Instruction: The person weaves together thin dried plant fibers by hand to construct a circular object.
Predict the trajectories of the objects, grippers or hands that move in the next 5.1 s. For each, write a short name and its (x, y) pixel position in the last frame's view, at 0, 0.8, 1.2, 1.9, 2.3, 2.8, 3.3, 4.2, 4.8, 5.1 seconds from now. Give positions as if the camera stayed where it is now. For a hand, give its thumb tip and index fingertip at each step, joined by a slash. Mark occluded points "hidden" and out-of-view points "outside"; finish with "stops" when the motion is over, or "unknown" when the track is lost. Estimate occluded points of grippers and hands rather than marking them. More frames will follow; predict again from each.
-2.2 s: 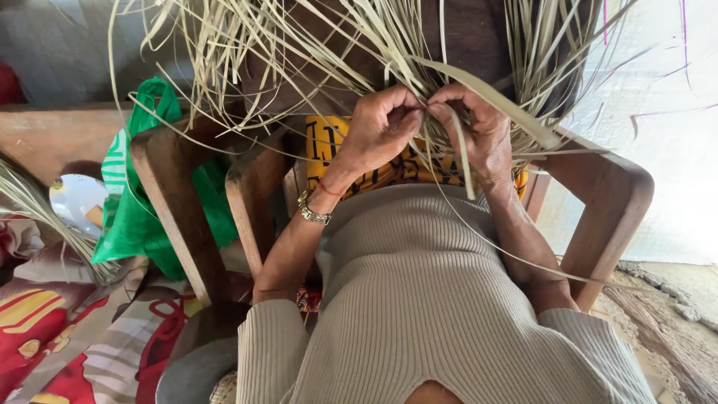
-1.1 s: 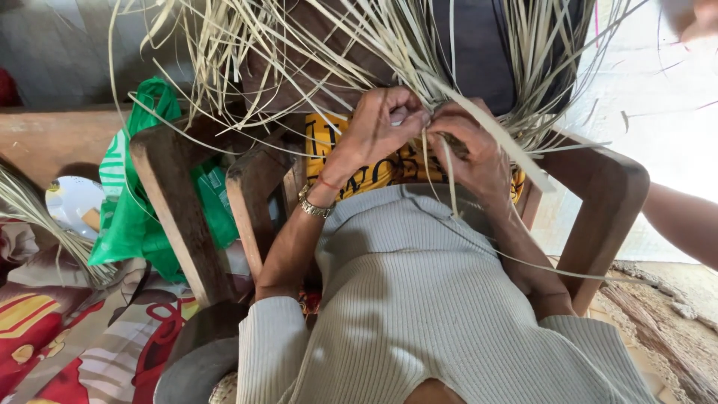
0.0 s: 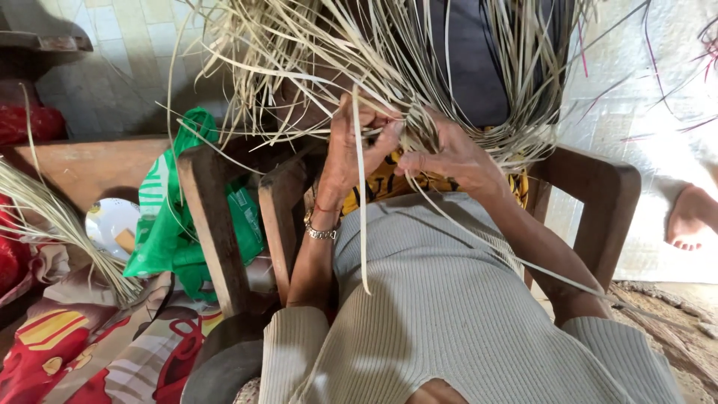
woven piece of pale dried plant fibers with long loose ends: (413, 103) (397, 104) (401, 108) (395, 108) (397, 111) (401, 115) (412, 115) stops
left hand: (400, 123)/(399, 116) (373, 111)/(363, 99) (282, 14)/outside (377, 134)/(371, 131) (381, 133)/(377, 133) (379, 130)/(375, 133) (381, 130)/(380, 137) (366, 137)/(357, 122) (394, 129)/(389, 126) (388, 132)/(390, 133)
right hand: (400, 163)/(386, 131) (428, 143)/(416, 106) (440, 135)/(423, 114) (428, 133)/(416, 101) (435, 142)/(417, 108) (455, 157)/(434, 129) (494, 174)/(490, 156) (483, 171)/(486, 154) (490, 175)/(494, 150) (498, 186)/(503, 160)

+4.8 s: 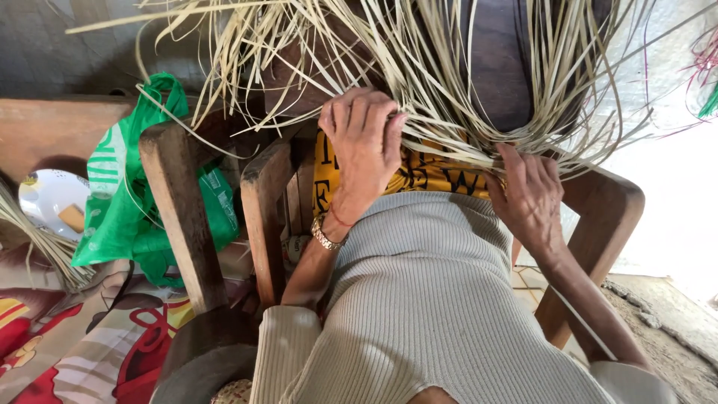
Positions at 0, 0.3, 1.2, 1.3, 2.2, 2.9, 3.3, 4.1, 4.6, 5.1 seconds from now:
woven piece of pale dried plant fibers with long loose ends: (424, 98) (426, 101) (431, 96) (434, 96) (447, 89) (443, 80) (456, 86) (438, 81) (435, 81) (443, 79)
left hand: (401, 111)/(395, 107) (394, 114)/(396, 115) (410, 128)/(403, 102) (440, 161)/(449, 152) (450, 176)/(453, 174) (416, 176)/(419, 184) (359, 279)/(356, 292) (436, 141)/(444, 125) (426, 120)/(445, 132) (421, 52)/(421, 5)
right hand: (492, 169)/(502, 143) (504, 183)/(512, 156) (490, 109)/(488, 107) (489, 127)/(487, 125) (493, 99)/(478, 104) (531, 66)/(519, 78) (539, 46)/(526, 58) (444, 195)/(471, 123) (449, 117)/(444, 116) (466, 89)/(460, 89)

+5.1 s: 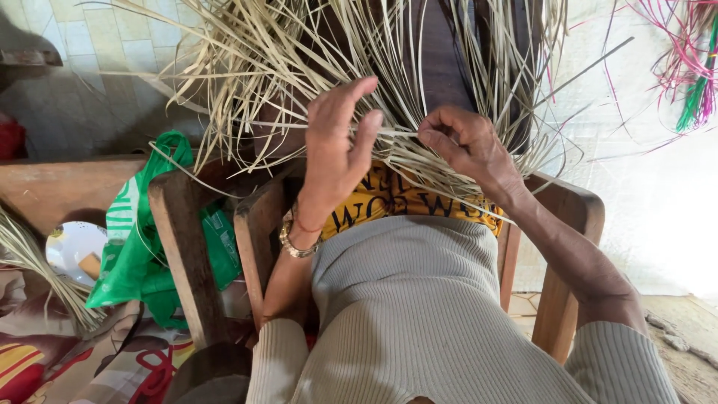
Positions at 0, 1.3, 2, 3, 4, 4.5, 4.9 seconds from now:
woven piece of pale dried plant fibers with long loose ends: (402, 129) (365, 132) (364, 131) (366, 109) (385, 113) stops
left hand: (378, 111)/(374, 77) (356, 162)/(350, 164) (363, 161)/(355, 169) (374, 130)/(368, 132) (378, 126)/(381, 125) (388, 127)/(385, 132) (383, 127)/(379, 134)
right hand: (423, 135)/(419, 135) (373, 149)/(375, 147) (383, 151)/(381, 150) (378, 115)/(375, 114) (405, 138)/(405, 135) (398, 123)/(394, 129) (405, 118)/(409, 108)

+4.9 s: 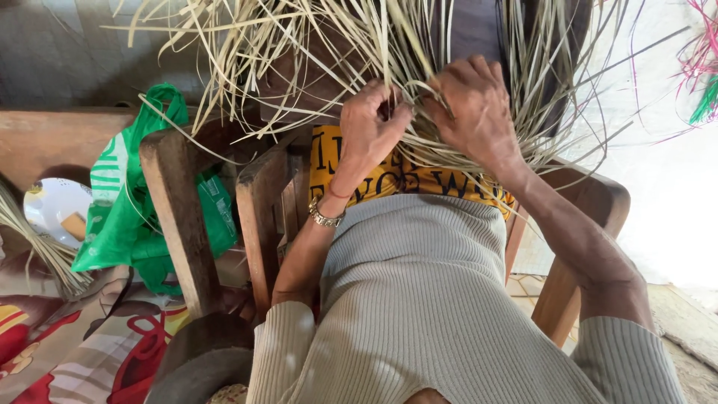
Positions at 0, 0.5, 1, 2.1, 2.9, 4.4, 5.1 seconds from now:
woven piece of pale dried plant fibers with long loose ends: (412, 90) (416, 94) (421, 101) (408, 98) (390, 82) (408, 100) (403, 94)
left hand: (403, 104)/(398, 112) (399, 104)/(403, 104) (403, 96)/(395, 104) (385, 103)/(374, 114) (379, 133)/(382, 135) (391, 132)/(396, 134) (394, 130)/(395, 128)
right hand: (430, 96)/(436, 85) (441, 115)/(456, 136) unknown

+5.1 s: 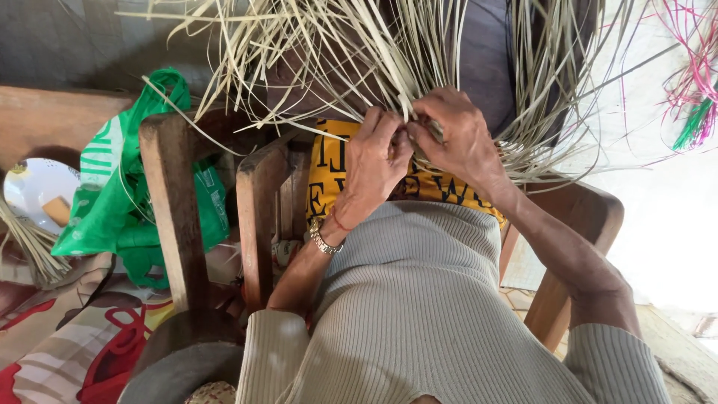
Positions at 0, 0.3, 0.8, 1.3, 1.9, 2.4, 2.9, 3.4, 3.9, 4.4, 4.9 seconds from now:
woven piece of pale dried plant fibers with long loose ends: (412, 99) (415, 102) (425, 105) (425, 105) (427, 106) (431, 102) (424, 100) (432, 105) (434, 104) (440, 105) (443, 111)
left hand: (400, 133)/(402, 131) (398, 131)/(403, 128) (403, 127)/(403, 130) (407, 123)/(407, 130) (413, 127)/(409, 132) (407, 136)/(405, 132) (409, 130)/(411, 130) (409, 128)/(413, 128) (416, 128)/(415, 131) (424, 130)/(422, 131) (421, 120)/(419, 119)
right hand: (413, 124)/(414, 113) (415, 138)/(422, 140) (428, 137)/(438, 141) (429, 142)/(432, 140) (428, 142)/(431, 142) (428, 127)/(420, 127) (426, 122)/(429, 118) (441, 150)/(445, 151) (430, 147)/(430, 142) (437, 128)/(436, 123) (551, 174)/(542, 167)

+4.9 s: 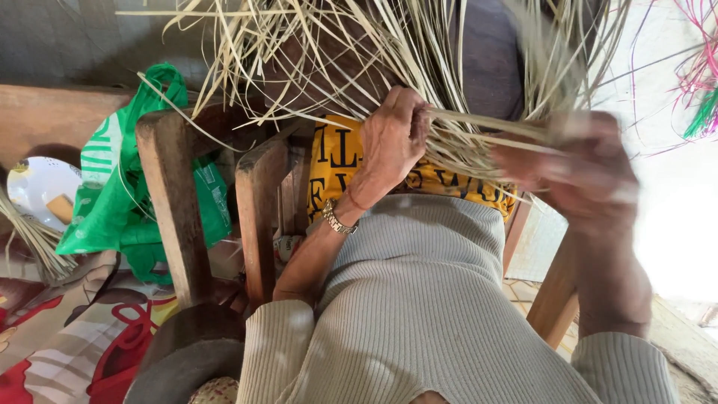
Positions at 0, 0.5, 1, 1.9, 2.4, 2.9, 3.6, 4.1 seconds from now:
woven piece of pale dried plant fibers with long loose ends: (440, 101) (442, 106) (424, 96) (434, 114) (434, 123) (425, 126) (427, 112) (417, 104)
left hand: (419, 110)/(416, 109) (426, 107)/(416, 115) (393, 45)/(389, 57) unknown
right hand: (551, 165)/(541, 159) (712, 222)/(677, 226) (444, 141)/(427, 114) (424, 168)/(430, 141) (477, 119)/(484, 117) (466, 117)/(469, 112) (458, 60)/(470, 69) outside

